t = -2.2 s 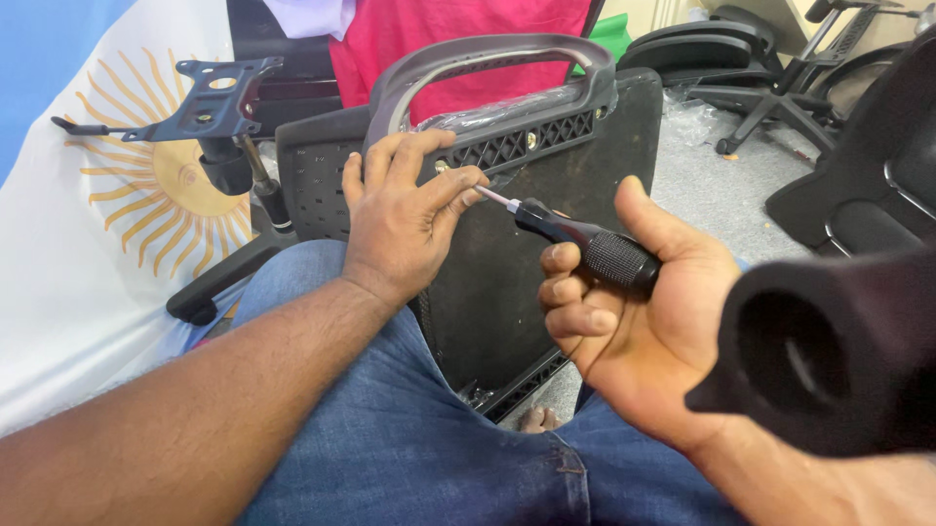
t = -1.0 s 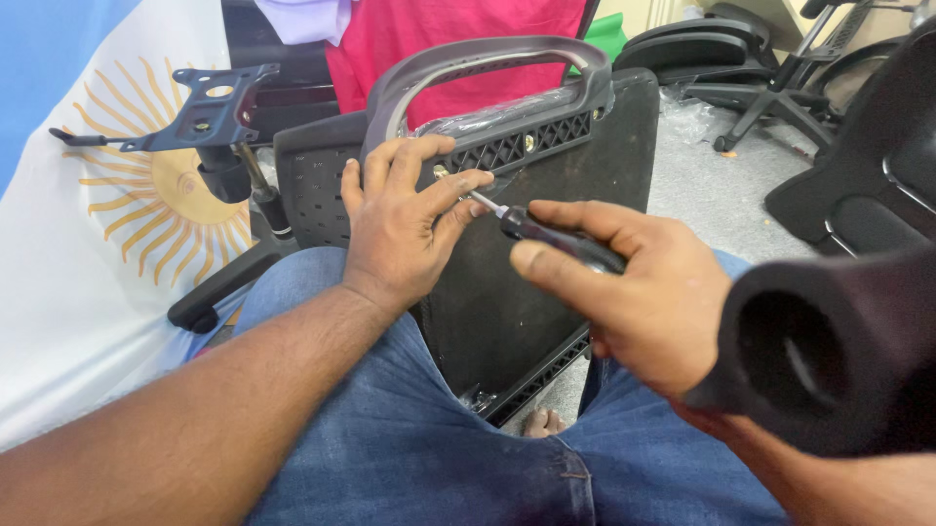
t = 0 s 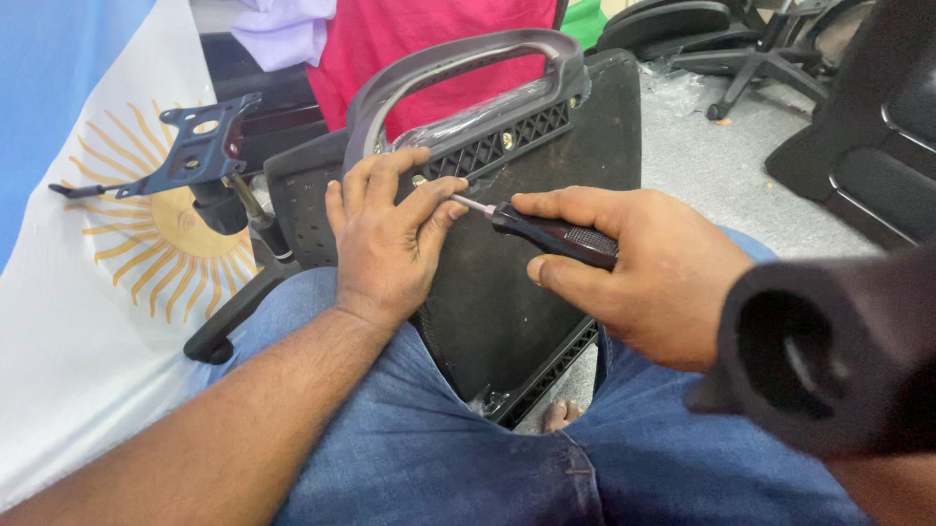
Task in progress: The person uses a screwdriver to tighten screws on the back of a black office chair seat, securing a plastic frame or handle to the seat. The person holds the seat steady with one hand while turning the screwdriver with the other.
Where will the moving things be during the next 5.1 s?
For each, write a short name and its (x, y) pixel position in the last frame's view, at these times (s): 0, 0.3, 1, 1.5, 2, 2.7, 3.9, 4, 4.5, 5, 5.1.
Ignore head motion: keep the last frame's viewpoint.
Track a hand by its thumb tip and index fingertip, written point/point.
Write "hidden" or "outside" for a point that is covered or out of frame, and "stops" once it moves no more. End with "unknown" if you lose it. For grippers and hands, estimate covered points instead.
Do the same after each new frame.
black-handled screwdriver: (532, 228) (546, 228) (525, 235) (519, 227) (518, 225) (521, 212) (502, 221) (507, 214) (498, 212) (509, 212) (521, 221)
left hand: (464, 211)/(459, 192) (466, 212)/(458, 195) (444, 210)/(451, 172) (470, 179)/(471, 204) (464, 187)/(476, 195) (488, 175)/(499, 191) (461, 178)/(475, 191) (458, 178)/(466, 195) (455, 184)/(471, 182) (460, 175)/(464, 177) (458, 178)/(462, 179)
right hand: (538, 270)/(533, 228) (597, 168)/(545, 218) (532, 259)/(529, 228) (504, 250)/(524, 218) (513, 266)/(520, 198) (528, 237)/(544, 182) (510, 253)/(516, 201) (520, 263)/(513, 204) (518, 219)/(522, 218) (527, 208)/(546, 162) (585, 177)/(531, 209)

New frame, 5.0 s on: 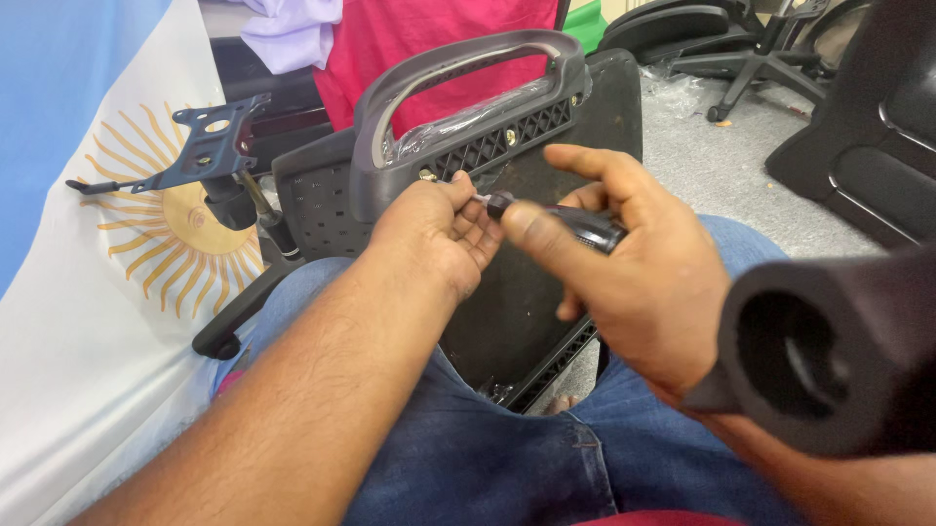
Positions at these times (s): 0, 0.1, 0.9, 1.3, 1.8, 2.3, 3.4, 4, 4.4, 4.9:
black-handled screwdriver: (512, 209) (524, 218) (510, 207) (512, 210) (515, 206) (517, 215) (506, 207) (501, 202) (511, 187) (509, 217)
brass screw: (427, 177) (426, 176) (421, 172) (422, 172) (422, 174) (417, 172) (410, 169) (401, 164) (405, 170) (400, 174)
left hand: (462, 175)/(466, 177) (460, 178)/(464, 179) (447, 177)/(465, 179) (459, 167)/(464, 176) (450, 171)/(472, 177) (452, 169)/(462, 176) (462, 166)/(465, 177) (437, 162)/(458, 185) (445, 169)/(466, 166) (443, 177)/(464, 175)
right hand: (529, 204)/(547, 160) (586, 174)/(533, 207) (526, 188)/(507, 203) (514, 231)/(537, 178) (534, 249)/(519, 212) (543, 192)/(537, 207) (515, 247)/(509, 185) (504, 232)/(520, 181) (607, 128)/(548, 183) (515, 234)/(538, 154)

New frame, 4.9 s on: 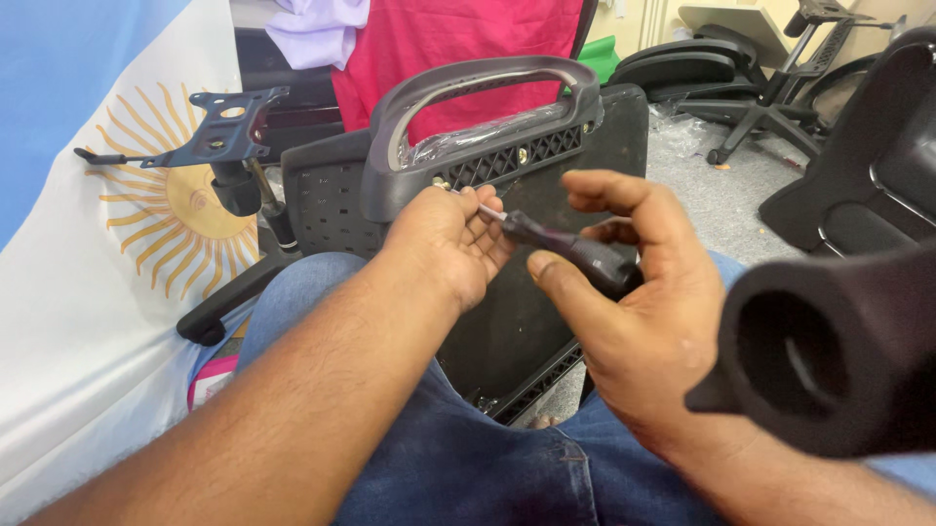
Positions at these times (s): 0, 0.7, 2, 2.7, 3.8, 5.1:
black-handled screwdriver: (538, 235) (516, 286) (844, 274) hidden (615, 252) (593, 273)
black chair seat with gray armrest: (518, 264) (518, 264) (518, 264) (518, 264) (562, 274) (537, 251)
brass screw: (440, 184) (446, 194) (745, 194) hidden hidden hidden
left hand: (466, 189)/(486, 190) (442, 183)/(460, 197) (755, 211)/(743, 222) outside (558, 237)/(505, 180) (495, 199)/(499, 134)
right hand: (543, 252)/(572, 179) (543, 294)/(520, 321) (770, 239)/(761, 246) outside (626, 255)/(608, 257) (601, 264)/(578, 253)

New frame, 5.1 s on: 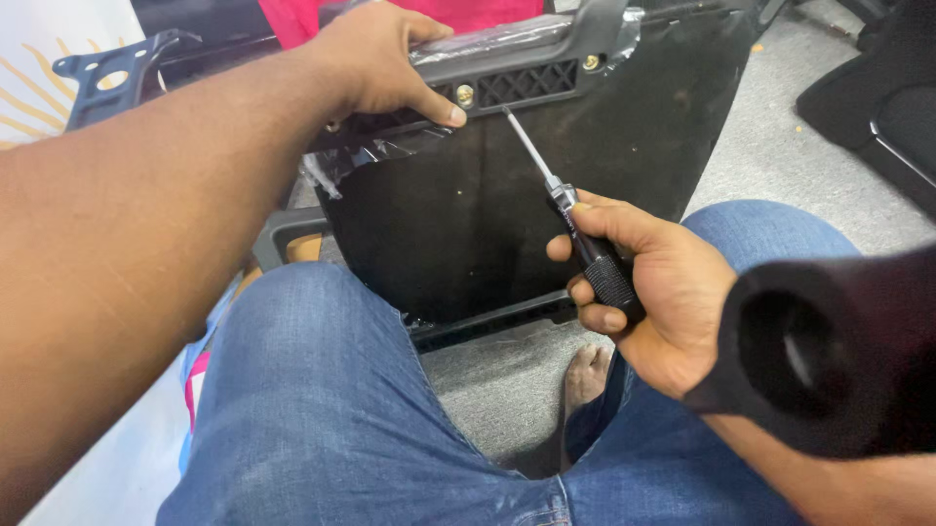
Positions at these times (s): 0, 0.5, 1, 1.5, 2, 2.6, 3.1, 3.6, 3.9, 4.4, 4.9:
black-handled screwdriver: (570, 212) (543, 196) (523, 209) (523, 210) (543, 190) (555, 202) (539, 180) (545, 186) (558, 177) (541, 194) (556, 177)
brass screw: (465, 95) (465, 95) (465, 95) (483, 89) (483, 89) (490, 99) (467, 96) (469, 103) (482, 94) stops
left hand: (449, 129)/(447, 40) (496, 124)/(474, 24) (482, 134)/(452, 43) (480, 136)/(454, 41) (477, 138)/(454, 47) (492, 152)/(460, 51) (477, 148)/(449, 49) (485, 149)/(452, 51) stops
right hand: (578, 201)/(553, 187) (561, 191)/(545, 204) (536, 213)/(508, 200) (539, 209)/(511, 207) (563, 178)/(519, 194) (556, 185)/(537, 206) (579, 157)/(550, 197) (579, 171)/(558, 211) (568, 153)/(547, 177) (550, 190)/(522, 171) (573, 146)/(535, 178)

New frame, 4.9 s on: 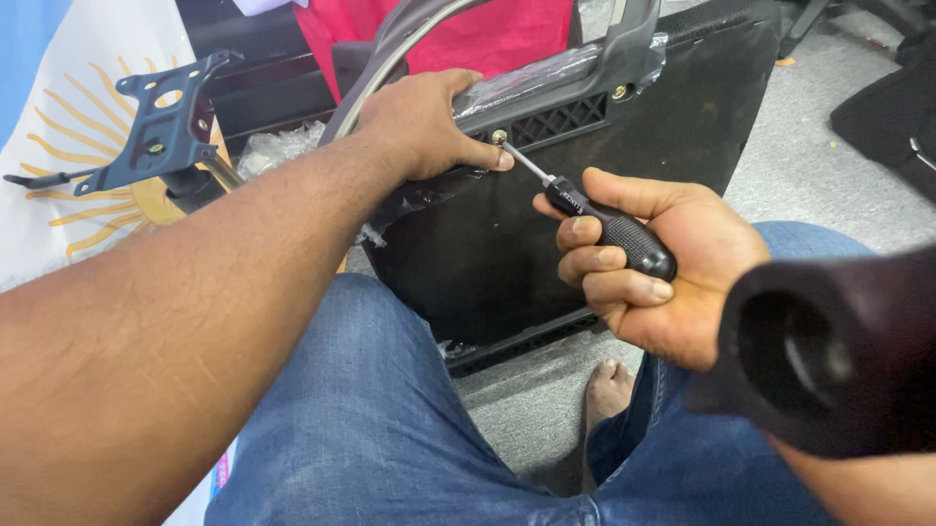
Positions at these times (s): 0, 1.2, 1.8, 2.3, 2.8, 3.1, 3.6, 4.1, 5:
black-handled screwdriver: (573, 203) (592, 187) (585, 197) (567, 182) (546, 191) (551, 207) (554, 186) (567, 184) (535, 215)
black chair seat with gray armrest: (528, 221) (533, 220) (525, 234) (517, 220) (482, 231) stops
brass screw: (499, 137) (514, 132) (513, 137) (522, 116) (509, 128) (500, 136) (512, 110) (482, 134) (498, 116)
left hand: (503, 171)/(473, 77) (519, 175)/(481, 84) (475, 181)/(476, 90) (498, 169)/(485, 63) (490, 103)/(456, 59) (541, 152)/(546, 168) (552, 128)/(556, 160) (553, 150)/(562, 159) (556, 153)/(561, 195)
right hand: (590, 173)/(552, 204) (632, 181)/(618, 221) (575, 207)/(588, 175) (562, 199)/(556, 196) (551, 175)/(544, 189) (606, 169)/(534, 216) (546, 233)/(573, 181) (750, 157)/(585, 214) (520, 257)/(541, 208)

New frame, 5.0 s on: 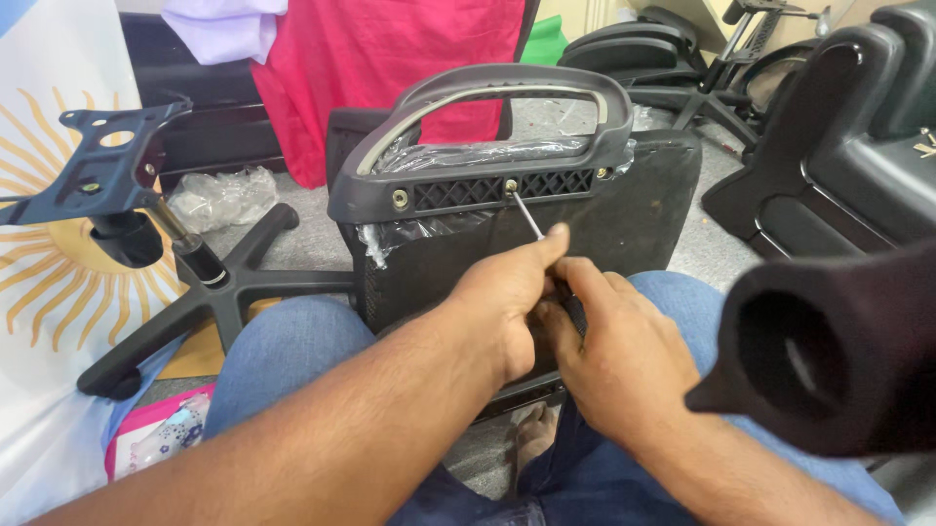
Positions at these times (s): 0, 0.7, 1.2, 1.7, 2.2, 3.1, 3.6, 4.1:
black-handled screwdriver: (557, 270) (559, 270) (571, 265) (576, 289) (575, 264) stops
left hand: (564, 223)/(566, 257) (562, 213)/(566, 239) (560, 229)/(567, 252) (583, 209)/(577, 258) (559, 232)/(597, 263) (565, 216)/(582, 245) (564, 214)/(582, 244) (578, 219)/(591, 250)
right hand: (545, 305)/(561, 265) (546, 307)/(591, 244) (559, 296)/(590, 216) (564, 295)/(584, 287) (626, 254)/(573, 268) (598, 276)/(599, 267) (575, 282)/(581, 259) (587, 290)/(585, 258)

